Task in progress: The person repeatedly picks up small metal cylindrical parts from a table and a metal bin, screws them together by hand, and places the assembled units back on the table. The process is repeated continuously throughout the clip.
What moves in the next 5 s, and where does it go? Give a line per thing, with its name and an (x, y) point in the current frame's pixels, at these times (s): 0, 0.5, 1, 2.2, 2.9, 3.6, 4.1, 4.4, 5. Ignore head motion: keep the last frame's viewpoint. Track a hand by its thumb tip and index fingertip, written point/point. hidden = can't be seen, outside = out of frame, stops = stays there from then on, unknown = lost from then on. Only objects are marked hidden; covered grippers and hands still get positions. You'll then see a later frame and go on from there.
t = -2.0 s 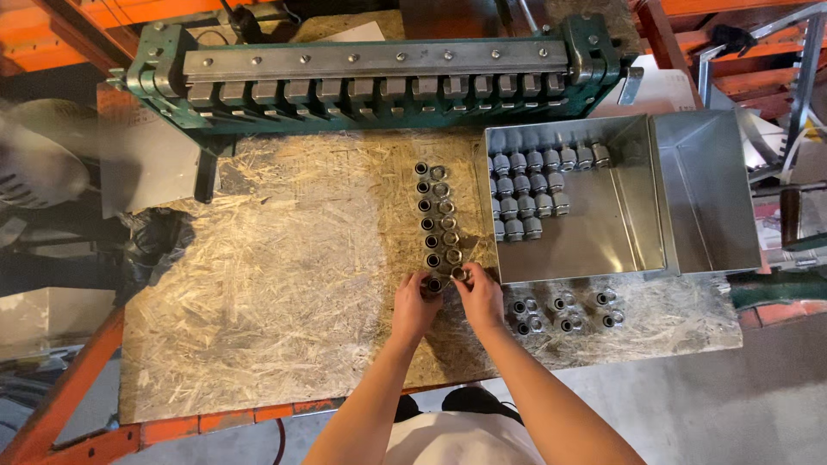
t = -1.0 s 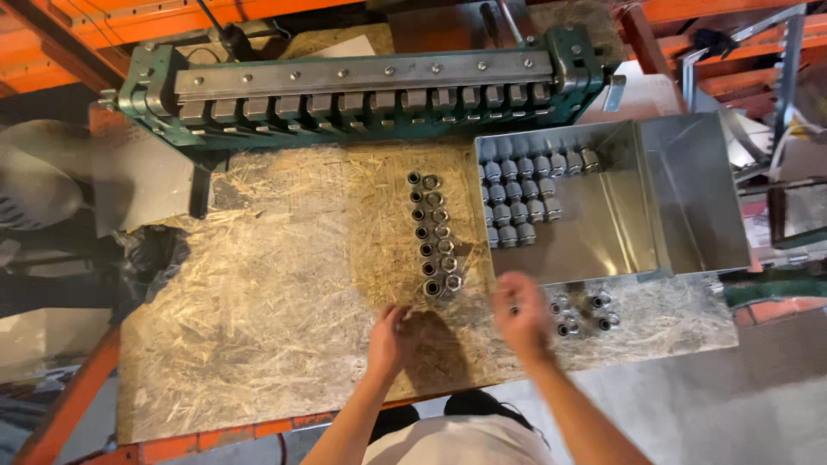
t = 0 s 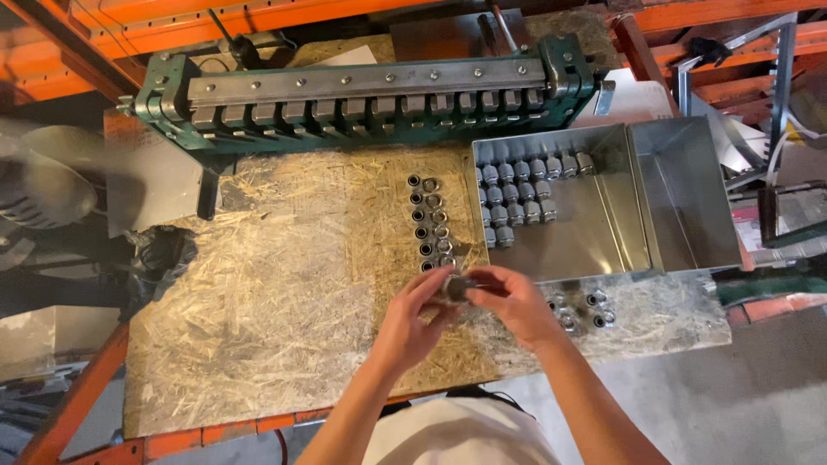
metal fitting body: (455, 288) (438, 284) (435, 287) (429, 289) (423, 288) (426, 288) (426, 281) (427, 283) (416, 280)
metal hex nut: (468, 288) (455, 282) (455, 282) (450, 287) (444, 283) (449, 281) (447, 279) (453, 279) (463, 279)
left hand: (460, 309)/(456, 268) (442, 299)/(444, 272) (438, 303)/(440, 269) (437, 305)/(431, 269) (433, 303)/(427, 267) (434, 302)/(432, 267) (433, 296)/(431, 261) (438, 299)/(434, 263) (427, 298)/(424, 269)
right hand: (467, 297)/(468, 272) (459, 286)/(457, 262) (459, 302)/(458, 268) (463, 262)/(445, 269) (446, 304)/(441, 255) (449, 286)/(440, 270) (442, 317)/(433, 255) (456, 285)/(450, 264) (469, 306)/(464, 269)

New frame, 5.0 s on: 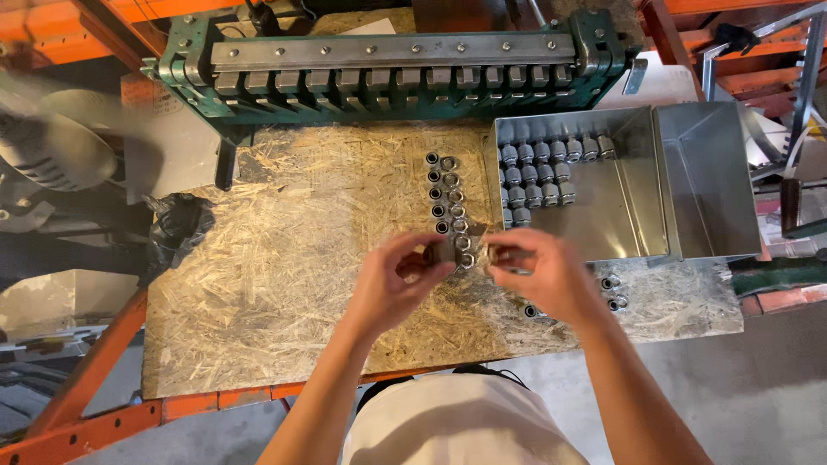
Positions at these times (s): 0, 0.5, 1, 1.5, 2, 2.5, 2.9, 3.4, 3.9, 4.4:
metal fitting body: (439, 252) (442, 294) (446, 287) stops
metal hex nut: (485, 254) (477, 290) (470, 281) stops
metal fitting body: (521, 216) (521, 216) (521, 216) (521, 216) (521, 216) (521, 215) (497, 266) (474, 281) (469, 272) (468, 269)
metal hex nut: (522, 223) (522, 223) (522, 223) (522, 223) (522, 223) (522, 223) (507, 270) (487, 280) (483, 270) (487, 267)
left hand: (450, 270)/(447, 242) (451, 307)/(439, 284) (448, 296)/(438, 276) (451, 296)/(438, 281) (417, 319)/(418, 303) (406, 342)/(411, 333) (463, 319)/(451, 273) (473, 292)/(480, 262) (478, 287)/(466, 254) (476, 280)/(466, 245)
right hand: (490, 281)/(486, 244) (470, 296)/(477, 280) (473, 292)/(476, 278) (471, 288)/(477, 274) (501, 257)/(505, 254) (517, 216)/(533, 214) (495, 277)/(494, 258) (478, 277)/(470, 265) (481, 281)/(481, 258) (523, 237)/(503, 230)

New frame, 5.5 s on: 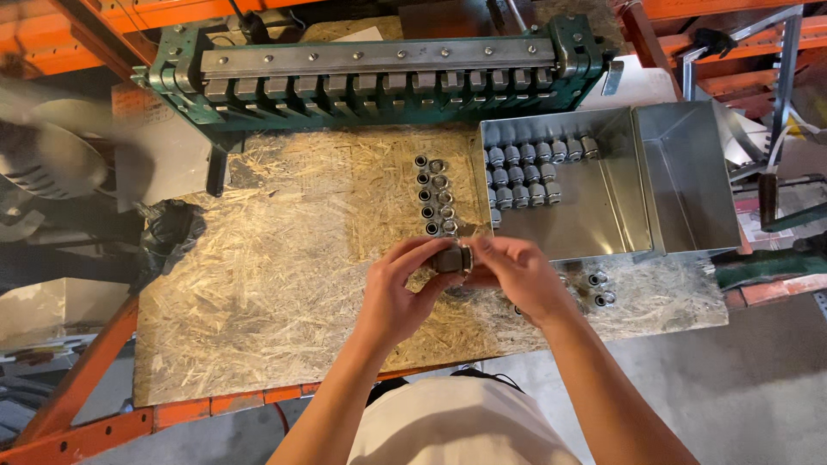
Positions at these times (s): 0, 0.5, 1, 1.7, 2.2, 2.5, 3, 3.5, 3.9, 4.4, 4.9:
metal fitting body: (448, 260) (451, 261) (430, 305) (441, 308) stops
metal hex nut: (467, 258) (471, 262) (470, 302) (470, 297) (465, 297) stops
metal fitting body: (496, 217) (496, 217) (496, 217) (496, 217) (496, 217) (496, 217) (496, 217) (499, 219) (493, 229) (428, 267) (422, 278)
metal hex nut: (498, 225) (498, 225) (498, 225) (498, 225) (498, 225) (498, 225) (498, 225) (502, 227) (504, 232) (446, 266) (440, 278)
left hand: (461, 274)/(450, 242) (462, 275)/(453, 244) (438, 317)/(440, 294) (444, 328)/(435, 302) (449, 317)/(437, 298) (448, 319)/(436, 297) (440, 325)/(428, 300) (395, 340)/(401, 319) (410, 292)/(407, 280) (434, 285)/(437, 250) (430, 296)/(430, 258)
right hand: (466, 236)/(452, 252) (468, 282)/(459, 246) (467, 315)/(468, 290) (467, 306)/(474, 288) (471, 306)/(472, 287) (472, 305)/(471, 288) (493, 257)/(500, 249) (491, 223)/(505, 220) (488, 247)/(504, 233) (448, 285)/(452, 252) (439, 303)/(443, 267)

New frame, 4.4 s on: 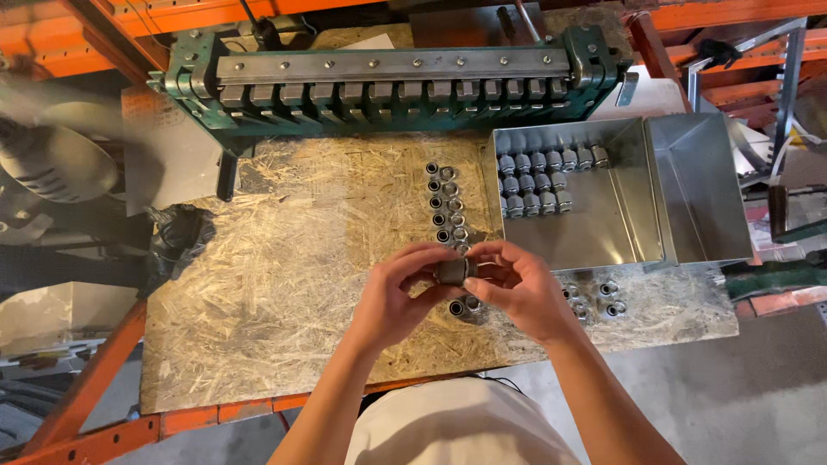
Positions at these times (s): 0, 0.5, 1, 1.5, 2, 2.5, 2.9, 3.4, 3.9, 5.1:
metal fitting body: (451, 271) (448, 282) (436, 262) (430, 265) (426, 263) (429, 265) (426, 261) (426, 256) (409, 238) (390, 174)
metal hex nut: (467, 270) (464, 282) (454, 261) (452, 262) (447, 260) (450, 263) (452, 259) (448, 258) (483, 236) (410, 173)
left hand: (457, 289)/(459, 254) (454, 300)/(453, 263) (444, 279)/(437, 239) (444, 280)/(433, 241) (440, 277)/(428, 239) (441, 280)/(428, 242) (437, 276)/(431, 238) (433, 265)/(427, 240) (418, 247)/(412, 223) (396, 189)/(391, 167)
right hand: (468, 289)/(471, 256) (461, 308)/(465, 271) (458, 284)/(451, 257) (474, 232)/(444, 240) (507, 236)/(471, 230) (453, 243)/(436, 259) (454, 288)/(452, 246) (444, 300)/(444, 223) (484, 256)/(481, 220) (414, 178)/(405, 153)

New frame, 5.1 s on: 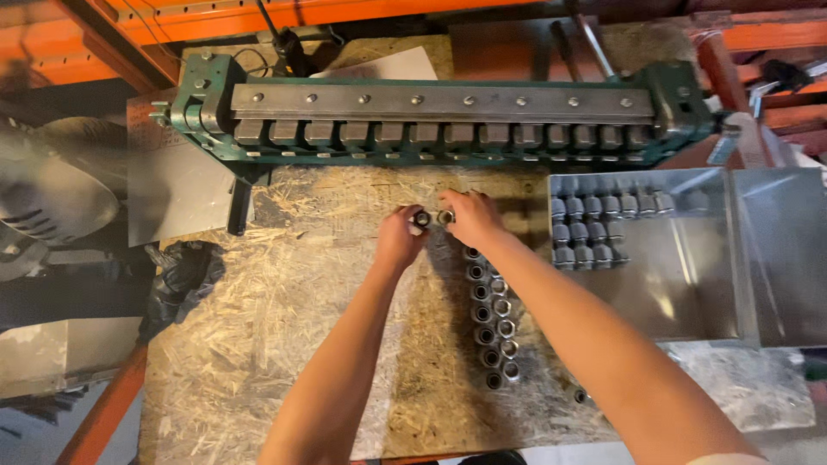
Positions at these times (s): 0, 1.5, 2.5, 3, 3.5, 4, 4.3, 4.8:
metal fitting body: (620, 251) (620, 251) (569, 324) (500, 385) (479, 421) (479, 425) (483, 432) (491, 434)
metal hex nut: (622, 260) (622, 260) (582, 319) (519, 379) (503, 410) (506, 421) (513, 428) (521, 437)
left hand: (426, 233)/(422, 208) (406, 320)/(399, 305) (505, 391)/(496, 345) (516, 415)/(516, 384) (496, 461)/(494, 433) (491, 450)/(481, 398) (494, 452)/(489, 408) (506, 455)/(497, 411)
right hand: (449, 226)/(441, 196) (559, 280)/(562, 268) (582, 331)/(577, 302) (523, 374)/(513, 335) (500, 427)/(499, 366) outside/(505, 398) (556, 443)/(531, 411) (572, 431)/(525, 415)

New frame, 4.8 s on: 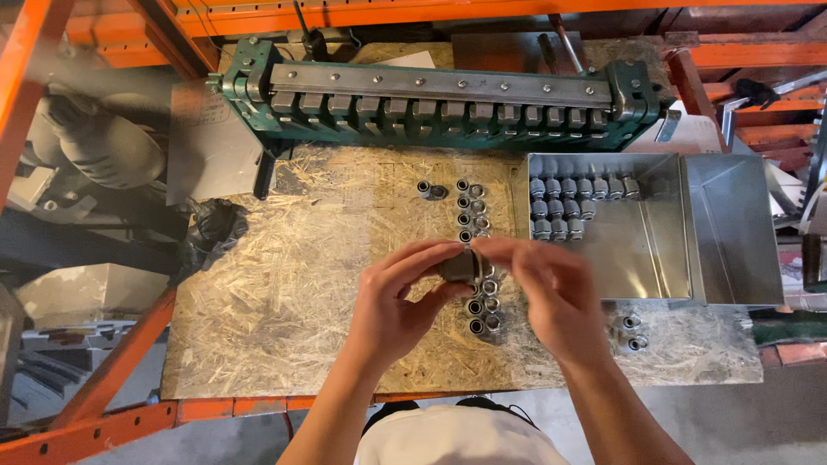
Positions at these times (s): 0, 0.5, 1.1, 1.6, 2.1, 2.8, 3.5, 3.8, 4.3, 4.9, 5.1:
metal fitting body: (456, 266) (459, 267) (460, 275) (459, 284) (459, 282) (450, 264) (428, 258) (415, 223) (420, 214) (429, 205) (429, 205)
metal hex nut: (477, 266) (479, 266) (479, 275) (477, 286) (479, 286) (467, 266) (467, 259) (460, 212) (441, 209) stops
left hand: (468, 287)/(461, 251) (473, 286)/(465, 251) (466, 294)/(465, 258) (467, 301)/(461, 270) (468, 302)/(467, 268) (459, 271)/(451, 255) (436, 255)/(431, 251) (421, 233)/(416, 215) (424, 226)/(417, 204) (432, 221)/(419, 201) (424, 230)/(407, 217)
right hand: (510, 254)/(480, 251) (524, 242)/(484, 232) (492, 280)/(472, 258) (476, 315)/(472, 278) (476, 299)/(474, 273) (460, 303)/(467, 247) (468, 278)/(463, 242) (450, 215)/(452, 196) (444, 207)/(445, 201) (446, 207)/(453, 196) (478, 226)/(480, 213)

